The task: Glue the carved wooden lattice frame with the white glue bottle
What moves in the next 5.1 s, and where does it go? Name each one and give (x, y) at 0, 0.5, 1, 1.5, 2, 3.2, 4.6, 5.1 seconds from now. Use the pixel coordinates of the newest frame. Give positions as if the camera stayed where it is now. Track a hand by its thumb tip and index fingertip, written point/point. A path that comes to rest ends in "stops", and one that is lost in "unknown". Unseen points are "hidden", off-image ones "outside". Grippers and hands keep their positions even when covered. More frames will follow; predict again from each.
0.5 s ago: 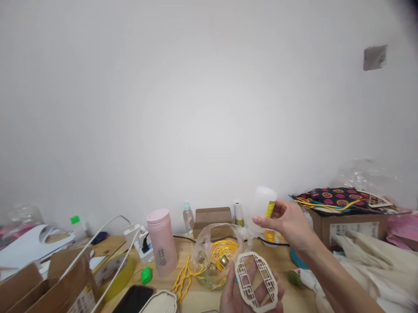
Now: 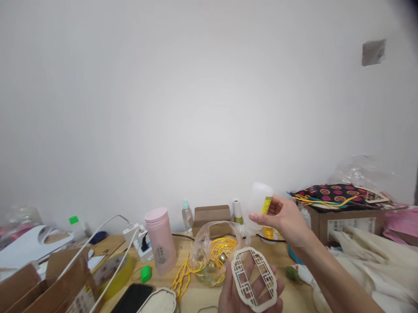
white glue bottle with yellow label: (259, 206) (260, 207) (256, 209) (249, 215) (248, 216) (251, 214) (248, 217) (244, 220)
right hand: (250, 214)/(251, 204) (251, 213)/(252, 205) (248, 217)/(250, 208) (241, 225)/(243, 215) (240, 228)/(241, 217) (241, 227)/(244, 216) (239, 224)/(243, 213) (234, 230)/(238, 219)

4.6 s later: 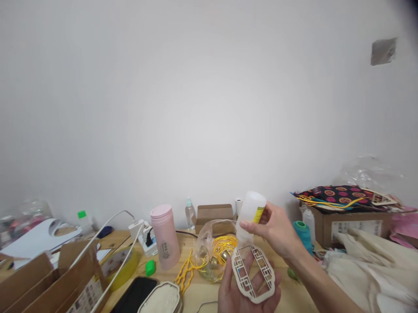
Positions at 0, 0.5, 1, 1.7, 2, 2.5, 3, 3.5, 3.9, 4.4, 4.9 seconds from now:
white glue bottle with yellow label: (251, 216) (247, 219) (251, 216) (250, 216) (252, 215) (254, 212) (254, 212) (255, 210) (247, 216) (248, 216) (242, 221)
carved wooden lattice frame: (253, 273) (252, 272) (252, 269) (251, 268) (250, 267) (247, 267) (242, 265) (242, 267) (245, 266) stops
left hand: (231, 255)/(256, 251) (231, 256)/(255, 250) (232, 257)/(255, 249) (230, 258)/(252, 247) (230, 258)/(250, 247) (228, 259)/(247, 245) (223, 258)/(241, 245) (221, 260)/(240, 247) (227, 259)/(242, 244) (227, 260)/(241, 244) (226, 257)/(245, 246)
right hand: (242, 222)/(245, 211) (237, 228)/(241, 218) (242, 225)/(246, 216) (240, 223)/(245, 215) (241, 223)/(246, 215) (243, 220)/(248, 212) (242, 220)/(247, 212) (244, 218)/(249, 210) (235, 226)/(240, 213) (238, 226)/(242, 212) (233, 234)/(237, 221)

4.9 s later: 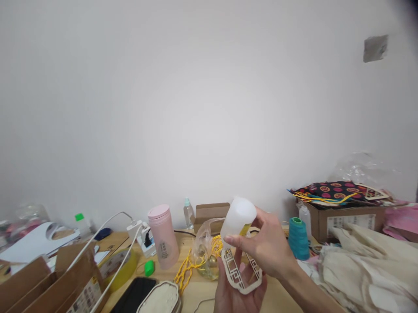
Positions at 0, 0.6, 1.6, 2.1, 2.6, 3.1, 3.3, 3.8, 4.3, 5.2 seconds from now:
white glue bottle with yellow label: (238, 220) (239, 220) (237, 222) (279, 193) (323, 249) (319, 257) (319, 258) (320, 260) (322, 261) (323, 262)
carved wooden lattice frame: (242, 266) (241, 268) (241, 265) (239, 264) (258, 274) (267, 286) (267, 285) (263, 282) (260, 279) (262, 282)
left hand: (222, 256)/(242, 245) (221, 257)/(244, 246) (221, 255)/(244, 246) (220, 258)/(240, 245) (238, 253)/(265, 260) (247, 258)/(280, 274) (248, 259)/(280, 273) (247, 258)/(277, 270) (245, 256)/(273, 267) (244, 256)/(277, 269)
right hand: (228, 233)/(232, 220) (230, 231)/(233, 218) (226, 240)/(229, 224) (262, 201)/(267, 191) (300, 250)/(307, 230) (300, 261)/(307, 241) (299, 259)/(307, 241) (300, 262)/(306, 242) (301, 265)/(305, 244) (302, 266)/(308, 246)

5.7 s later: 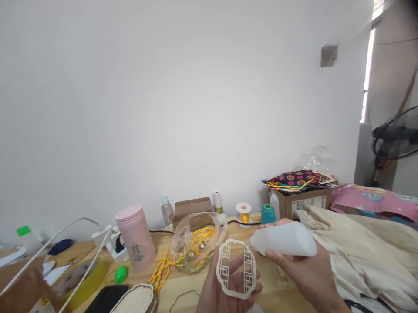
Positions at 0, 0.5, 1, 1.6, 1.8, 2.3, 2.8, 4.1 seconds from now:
white glue bottle with yellow label: (284, 240) (285, 241) (285, 241) (285, 242) (285, 241) (282, 247) (284, 243) (281, 250)
carved wooden lattice frame: (236, 269) (237, 270) (234, 267) (231, 265) stops
left hand: (223, 247)/(250, 254) (221, 247)/(251, 255) (218, 246)/(247, 253) (217, 245)/(245, 251) (216, 244)/(244, 251) (214, 244)/(240, 249) stops
right hand: (267, 244)/(274, 226) (267, 245)/(276, 225) (268, 248)/(275, 227) (267, 249)/(273, 230) (268, 249)/(273, 230) (266, 256)/(270, 231) (267, 252)/(272, 229) (266, 265)/(269, 235)

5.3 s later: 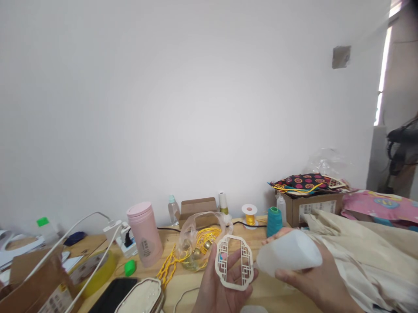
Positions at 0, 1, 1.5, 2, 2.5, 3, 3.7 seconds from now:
white glue bottle with yellow label: (289, 253) (288, 255) (286, 260) (288, 258) (288, 256) (284, 263) (295, 252)
left hand: (220, 243)/(245, 249) (214, 246)/(238, 242) (214, 245)/(237, 241) (214, 243)/(237, 241) (213, 244)/(237, 239) (215, 244)/(237, 239) (209, 248)/(226, 235)
right hand: (275, 272)/(276, 240) (274, 272)/(276, 240) (274, 275)/(276, 242) (273, 273)/(276, 241) (273, 272)/(277, 240) (272, 278)/(274, 244) (276, 259)/(280, 234)

